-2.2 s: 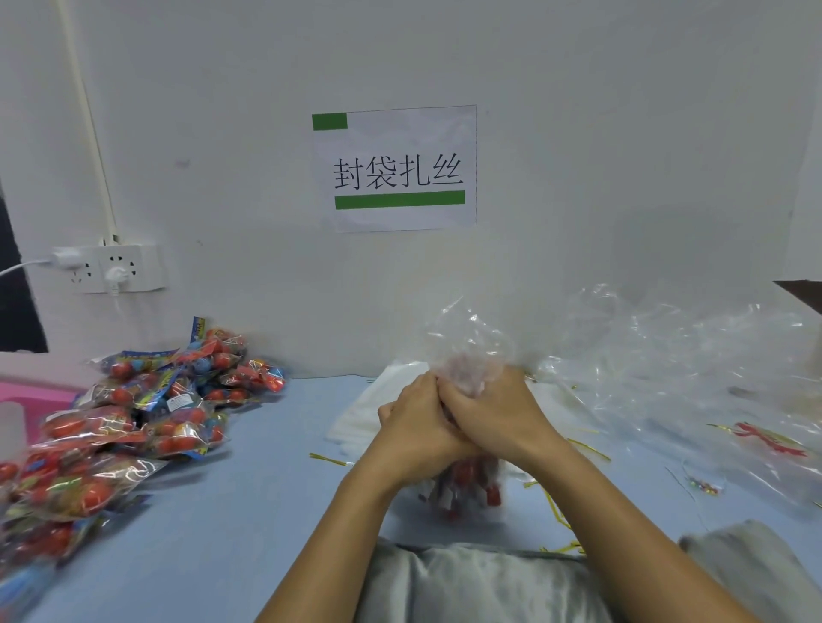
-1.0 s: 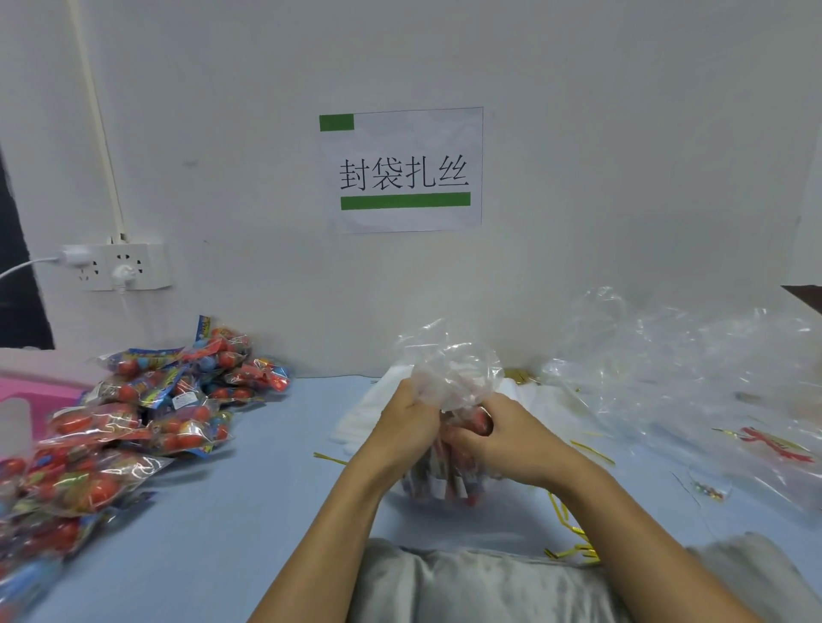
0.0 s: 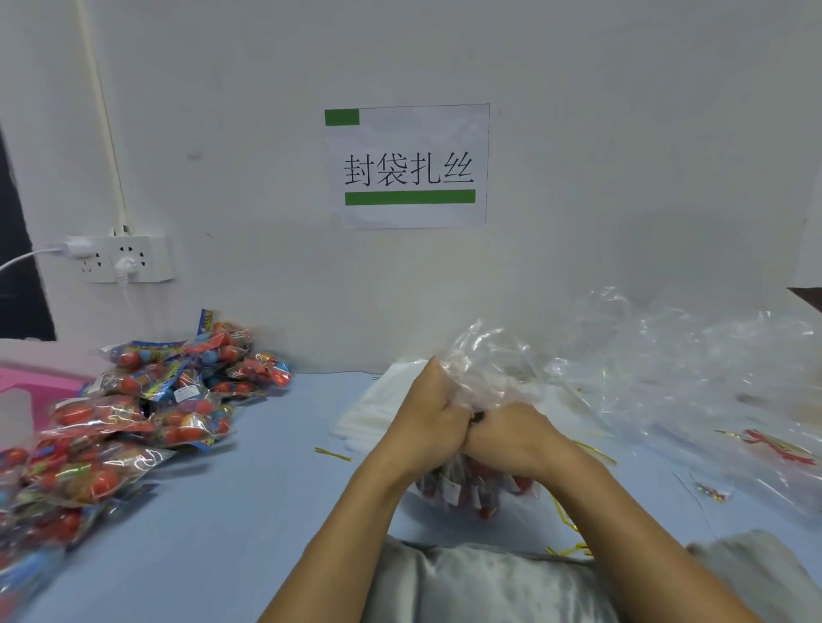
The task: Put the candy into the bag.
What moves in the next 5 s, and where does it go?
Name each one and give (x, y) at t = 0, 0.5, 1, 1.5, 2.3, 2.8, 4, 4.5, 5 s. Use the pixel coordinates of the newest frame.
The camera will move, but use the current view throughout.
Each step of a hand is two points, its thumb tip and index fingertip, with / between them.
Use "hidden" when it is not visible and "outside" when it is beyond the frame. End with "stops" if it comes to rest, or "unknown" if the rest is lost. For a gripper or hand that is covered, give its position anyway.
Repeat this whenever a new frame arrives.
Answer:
clear bag filled with candy packets: (473, 460) (462, 454) (474, 463) (468, 473) (492, 410) (464, 408) (468, 398) (448, 436) (504, 400)
left hand: (457, 395)/(497, 369) (452, 384)/(469, 363) (468, 381)/(473, 361) (465, 400)/(505, 387) (473, 373)/(424, 358) (460, 375)/(465, 382) (451, 371)/(458, 374) (429, 364)/(463, 383) (494, 455)/(472, 384)
right hand: (459, 437)/(457, 442) (456, 425)/(460, 451) (458, 428)/(456, 438) (452, 436)/(447, 448) (511, 365)/(498, 372) (497, 343)/(466, 348) (483, 371)/(464, 378) (462, 345)/(424, 335) (546, 374)/(525, 372)

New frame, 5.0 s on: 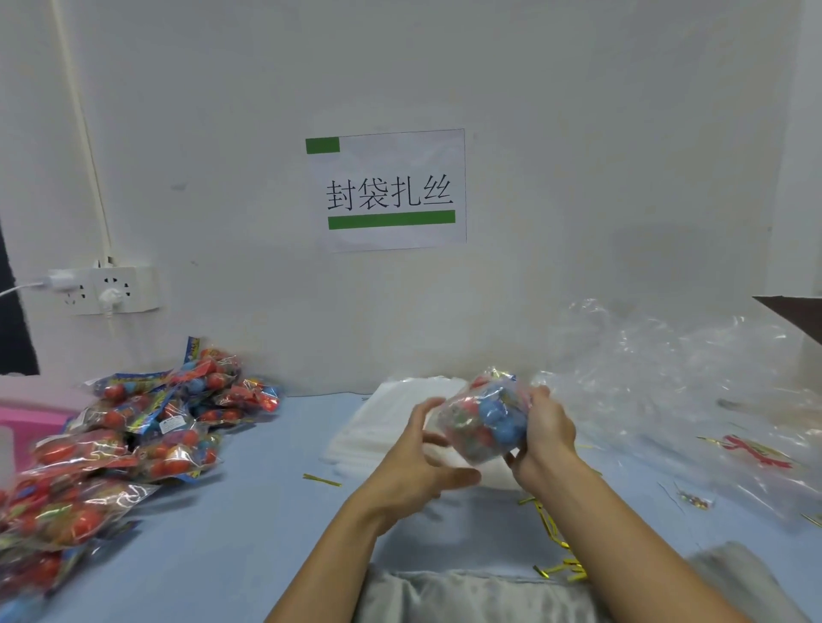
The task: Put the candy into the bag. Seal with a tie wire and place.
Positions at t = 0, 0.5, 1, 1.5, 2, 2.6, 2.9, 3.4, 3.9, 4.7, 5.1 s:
clear bag filled with candy packets: (488, 417) (456, 435) (463, 467) (452, 486) (420, 465) (424, 468) (431, 470) (421, 457) (414, 458) stops
left hand: (479, 475)/(457, 403) (437, 400)/(457, 420) (451, 404)/(442, 372) (457, 412)/(451, 430) (411, 390)/(408, 404) (426, 404)/(428, 414) (438, 406)/(445, 410) (397, 395)/(408, 412) (381, 400)/(397, 414) stops
right hand: (528, 389)/(507, 389) (480, 367)/(459, 404) (452, 398)/(425, 403) (437, 434)/(415, 445) (417, 421)/(424, 425) (428, 419)/(414, 425) (438, 415)/(426, 421) (510, 432)/(503, 430) (560, 497)/(583, 485) (567, 487)/(583, 492) (566, 518)/(579, 496)

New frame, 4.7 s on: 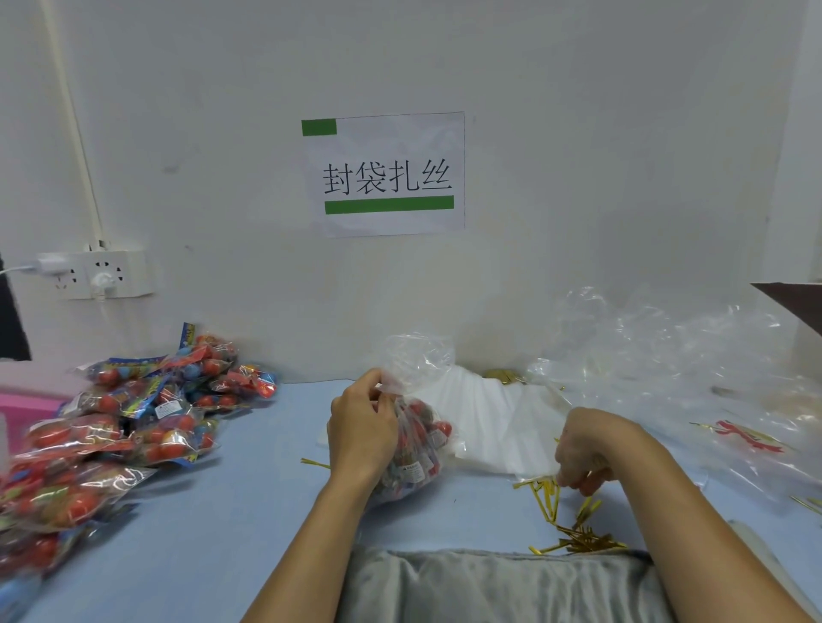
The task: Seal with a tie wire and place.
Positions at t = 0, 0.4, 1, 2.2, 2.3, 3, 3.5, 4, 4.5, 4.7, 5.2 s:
clear bag filled with candy packets: (411, 442) (410, 443) (411, 442) (431, 456) (430, 456) (434, 454) (434, 457) (441, 460) (443, 461) (445, 461) (453, 457)
gold twist tie: hidden hidden (562, 484) (430, 397) (430, 397) (438, 399) (426, 399) (438, 400) stops
left hand: (382, 385)/(396, 401) (382, 386)/(397, 403) (382, 388)/(400, 400) (428, 378)/(431, 380) (426, 377)/(430, 382) (425, 375)/(435, 372) (433, 380)/(443, 378) (442, 389)/(446, 383) (440, 388)/(446, 385) (440, 388)/(447, 385) (428, 401)/(434, 389)
right hand: (563, 471)/(578, 476) (561, 500)/(574, 480) (565, 479)/(560, 467) (433, 398)/(453, 376) (432, 399)/(450, 377) (452, 377)/(454, 371) (436, 406)/(445, 382) (436, 414)/(444, 375) (429, 399)/(429, 382) (439, 404)/(443, 372) (453, 399)/(470, 397)

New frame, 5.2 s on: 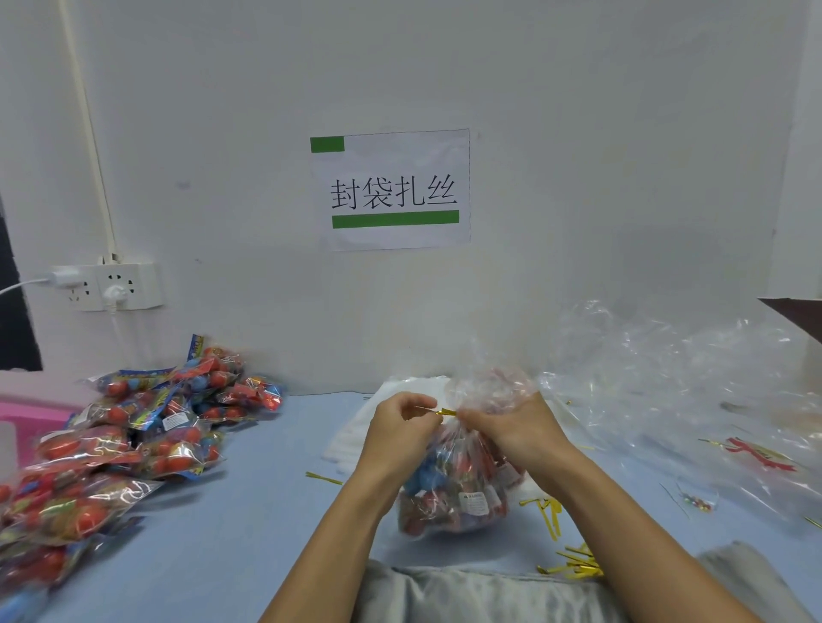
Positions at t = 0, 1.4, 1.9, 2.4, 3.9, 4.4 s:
left hand: (433, 415)/(439, 404) (447, 412)/(445, 413) (446, 413)/(455, 418) (441, 407)/(453, 410) (457, 413)/(453, 419) (451, 410)/(453, 424)
right hand: (458, 413)/(476, 412) (462, 419)/(462, 413) (455, 415)/(485, 392) (445, 414)/(472, 397) (457, 404)/(484, 371) (454, 416)/(464, 416)

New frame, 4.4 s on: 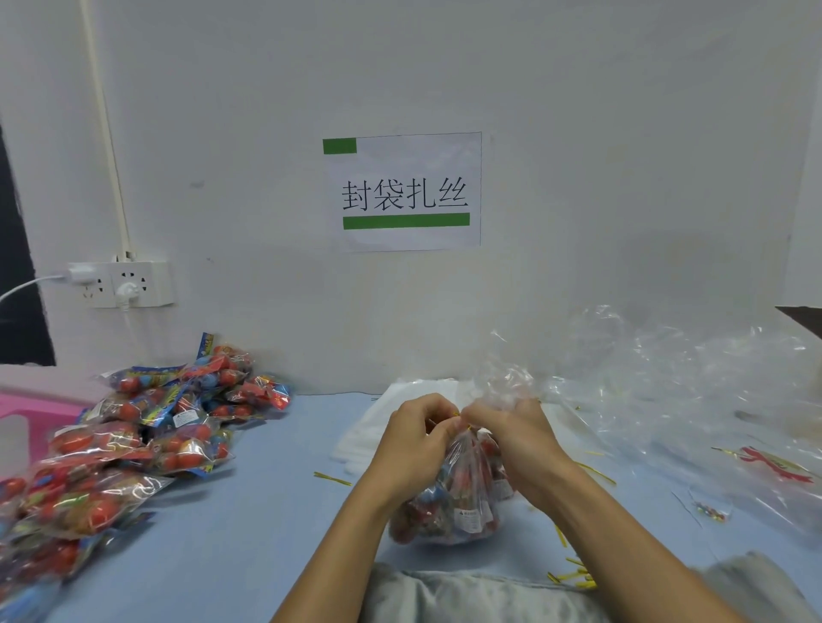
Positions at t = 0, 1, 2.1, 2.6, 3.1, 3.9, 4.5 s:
left hand: (461, 413)/(463, 428) (455, 411)/(460, 424) (444, 407)/(441, 418) (438, 408)/(440, 446) (441, 421)/(451, 422) (458, 418)/(461, 424) (430, 421)/(432, 435)
right hand: (465, 419)/(474, 419) (464, 411)/(472, 393) (462, 409)/(475, 401) (459, 408)/(469, 400) (474, 409)/(488, 408) (472, 413)/(482, 414) (444, 406)/(462, 401)

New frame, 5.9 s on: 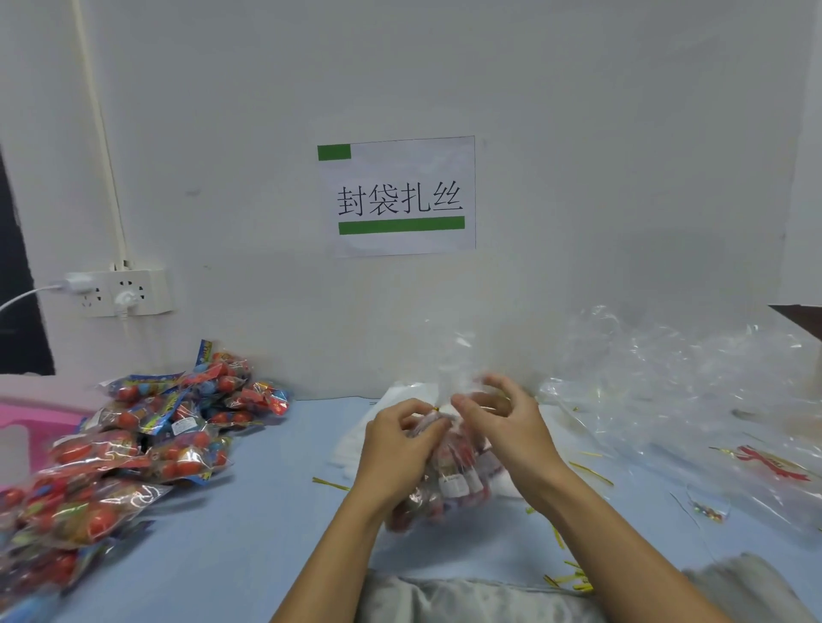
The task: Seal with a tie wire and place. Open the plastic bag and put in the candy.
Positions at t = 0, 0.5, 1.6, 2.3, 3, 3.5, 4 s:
clear bag filled with candy packets: (446, 469) (444, 436) (486, 403) (443, 435) outside hidden hidden
left hand: (449, 416)/(446, 420) (427, 378)/(413, 379) (438, 378)/(446, 378) (421, 384)/(407, 409) (399, 400)/(416, 421) (436, 442)/(447, 449) (439, 443)/(450, 452)
right hand: (454, 393)/(470, 379) (454, 405)/(458, 393) (491, 371)/(475, 370) (445, 417)/(443, 446) (624, 349)/(594, 350) (567, 413)/(553, 402) (527, 462)/(536, 449)

